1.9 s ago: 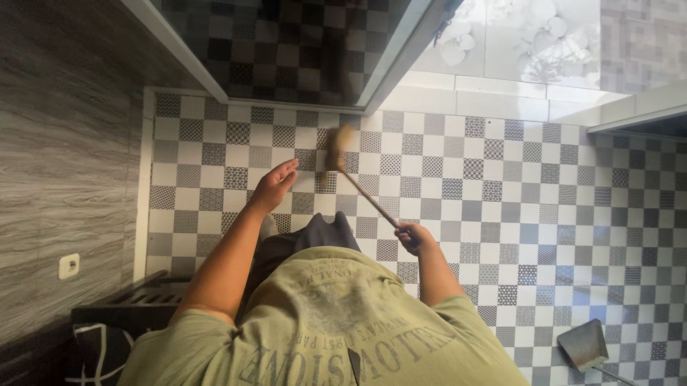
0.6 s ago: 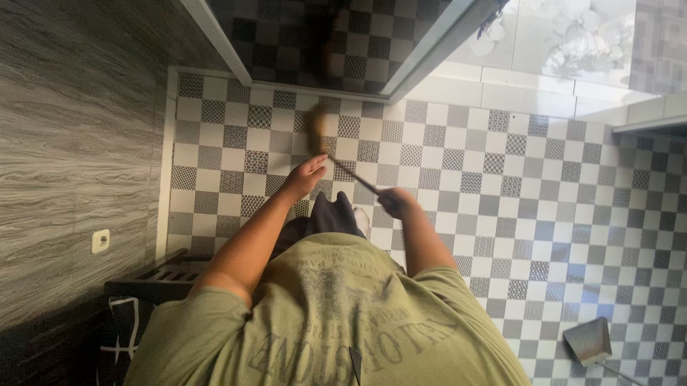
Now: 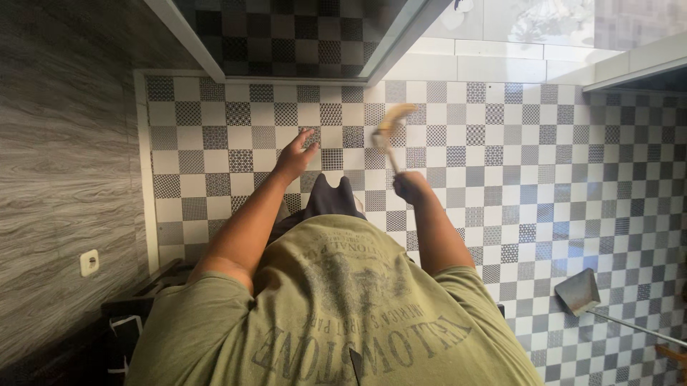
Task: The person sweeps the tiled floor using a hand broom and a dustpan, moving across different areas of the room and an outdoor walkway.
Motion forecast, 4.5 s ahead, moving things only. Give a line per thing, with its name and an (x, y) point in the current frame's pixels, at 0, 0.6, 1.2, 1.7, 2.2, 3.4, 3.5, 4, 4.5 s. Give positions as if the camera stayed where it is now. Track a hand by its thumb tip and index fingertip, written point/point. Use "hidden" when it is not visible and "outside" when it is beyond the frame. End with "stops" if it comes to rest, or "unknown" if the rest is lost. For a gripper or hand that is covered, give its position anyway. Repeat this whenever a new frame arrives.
straw broom with wooden handle: (390, 153) (192, 164) (385, 131) (183, 95) (230, 87) (193, 100) (138, 88) (132, 89) (286, 107)
left hand: (317, 145)/(314, 130) (225, 149)/(222, 135) (190, 138)/(187, 126) (181, 96)/(176, 88) (154, 67)/(153, 58) (91, 82)/(104, 71) (93, 83)/(107, 73) (92, 81)/(107, 75) (97, 82)/(113, 77)
right hand: (395, 175)/(395, 176) (276, 175)/(277, 179) (321, 150)/(328, 155) (257, 98)/(258, 102) (279, 104)/(281, 106) (199, 134)/(199, 140) (178, 129)/(177, 134) (180, 124)/(182, 123) (285, 138)/(277, 145)

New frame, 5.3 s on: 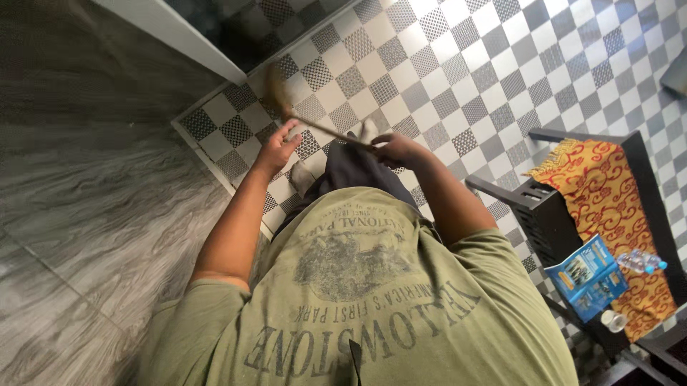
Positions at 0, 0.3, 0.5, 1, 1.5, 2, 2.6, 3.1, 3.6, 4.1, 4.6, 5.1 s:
straw broom with wooden handle: (311, 123) (321, 130) (375, 80) outside (547, 58) (556, 46) outside (547, 155) (608, 49) (601, 33) (582, 116) (579, 1)
left hand: (300, 137)/(298, 123) (324, 120)/(320, 107) (341, 102)/(336, 90) (419, 42)/(408, 32) outside outside outside outside outside outside outside outside
right hand: (378, 151)/(375, 143) (382, 138)/(375, 132) (433, 98)/(431, 99) (514, 50)/(522, 49) (561, 76)/(557, 74) (546, 53)/(542, 58) (587, 43)/(577, 43) (526, 130)/(525, 135) (571, 93)/(567, 91) (569, 84)/(560, 85) (538, 109)/(534, 112) (541, 46)/(538, 52)

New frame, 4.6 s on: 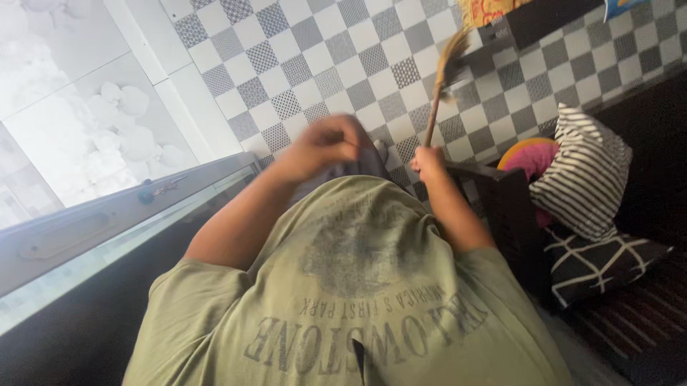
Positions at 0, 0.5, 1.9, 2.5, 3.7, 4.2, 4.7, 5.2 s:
straw broom with wooden handle: (436, 99) (321, 108) outside outside outside outside outside outside
left hand: (358, 156)/(359, 150) (262, 94)/(255, 108) outside outside outside outside outside outside
right hand: (416, 151)/(417, 151) (360, 154)/(363, 153) (409, 7)/(406, 8) outside outside (337, 7)/(340, 7) outside outside

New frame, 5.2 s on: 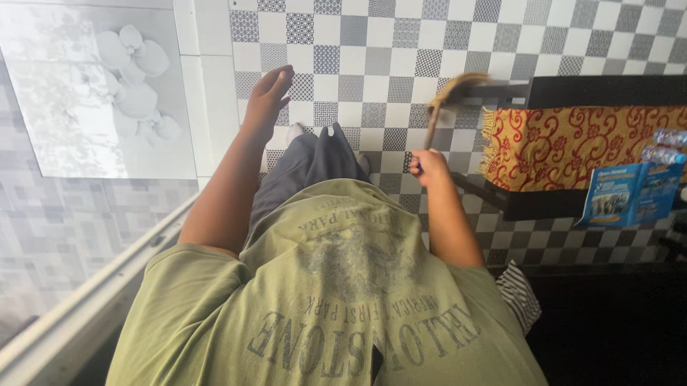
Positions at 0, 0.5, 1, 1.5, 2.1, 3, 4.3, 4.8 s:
straw broom with wooden handle: (435, 115) (287, 63) outside outside outside outside outside outside
left hand: (284, 74)/(289, 68) (258, 14)/(268, 17) outside outside outside outside outside outside
right hand: (412, 152)/(419, 152) (344, 127)/(340, 119) (475, 59)/(474, 50) (479, 5)/(479, 4) outside outside outside outside

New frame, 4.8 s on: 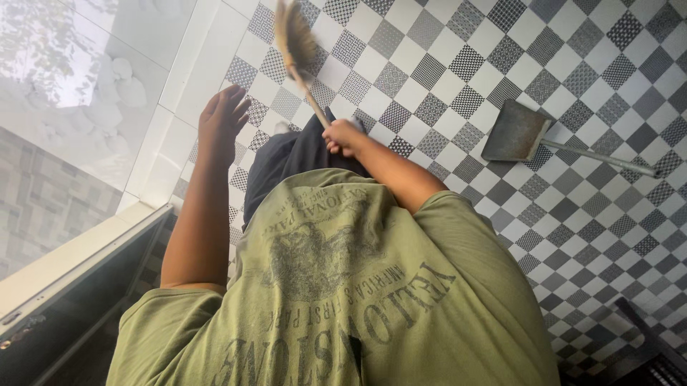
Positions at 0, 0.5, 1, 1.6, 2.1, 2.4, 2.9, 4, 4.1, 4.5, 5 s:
straw broom with wooden handle: (305, 88) (383, 48) (345, 3) (231, 44) (320, 70) (216, 53) (272, 72) (63, 9) (45, 47) (113, 137) (42, 4)
left hand: (224, 93)/(236, 87) (159, 78)/(177, 73) (128, 90)/(148, 88) (74, 69)/(97, 67) (85, 77)/(104, 77) (91, 91)/(110, 92) (110, 73)/(122, 71) (26, 130)/(40, 126) (14, 137)/(29, 133) (18, 160)/(33, 154) (76, 190)/(90, 185)
right hand: (323, 135)/(326, 135) (421, 120)/(421, 117) (332, 57)/(331, 56) (315, 115)/(311, 113) (384, 127)/(399, 121) (290, 84)/(300, 79) (361, 122)/(383, 128) (118, 19)/(141, 10) (103, 29)/(123, 17) (117, 74)/(124, 68) outside

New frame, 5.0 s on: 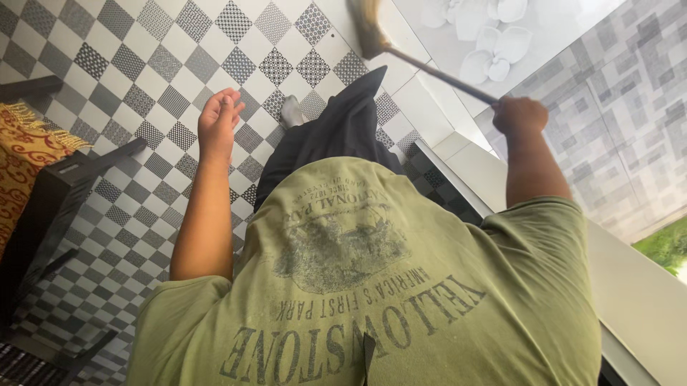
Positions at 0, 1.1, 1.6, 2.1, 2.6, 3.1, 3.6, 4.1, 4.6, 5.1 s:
straw broom with wooden handle: (421, 65) (373, 103) (364, 75) (260, 99) (352, 74) (227, 102) (299, 55) (153, 20) outside outside
left hand: (227, 97)/(233, 90) (160, 115)/(169, 102) (172, 92)/(181, 74) (149, 106)/(164, 91) (144, 117)/(160, 103) (126, 107)/(144, 90) (40, 109)/(76, 91) outside/(26, 52) outside outside
right hand: (491, 105)/(498, 107) (447, 139)/(453, 137) (410, 125)/(422, 114) (344, 118)/(345, 115) (410, 118)/(427, 116) (321, 119)/(317, 112) (351, 100)/(369, 106) (231, 60)/(251, 61) outside outside

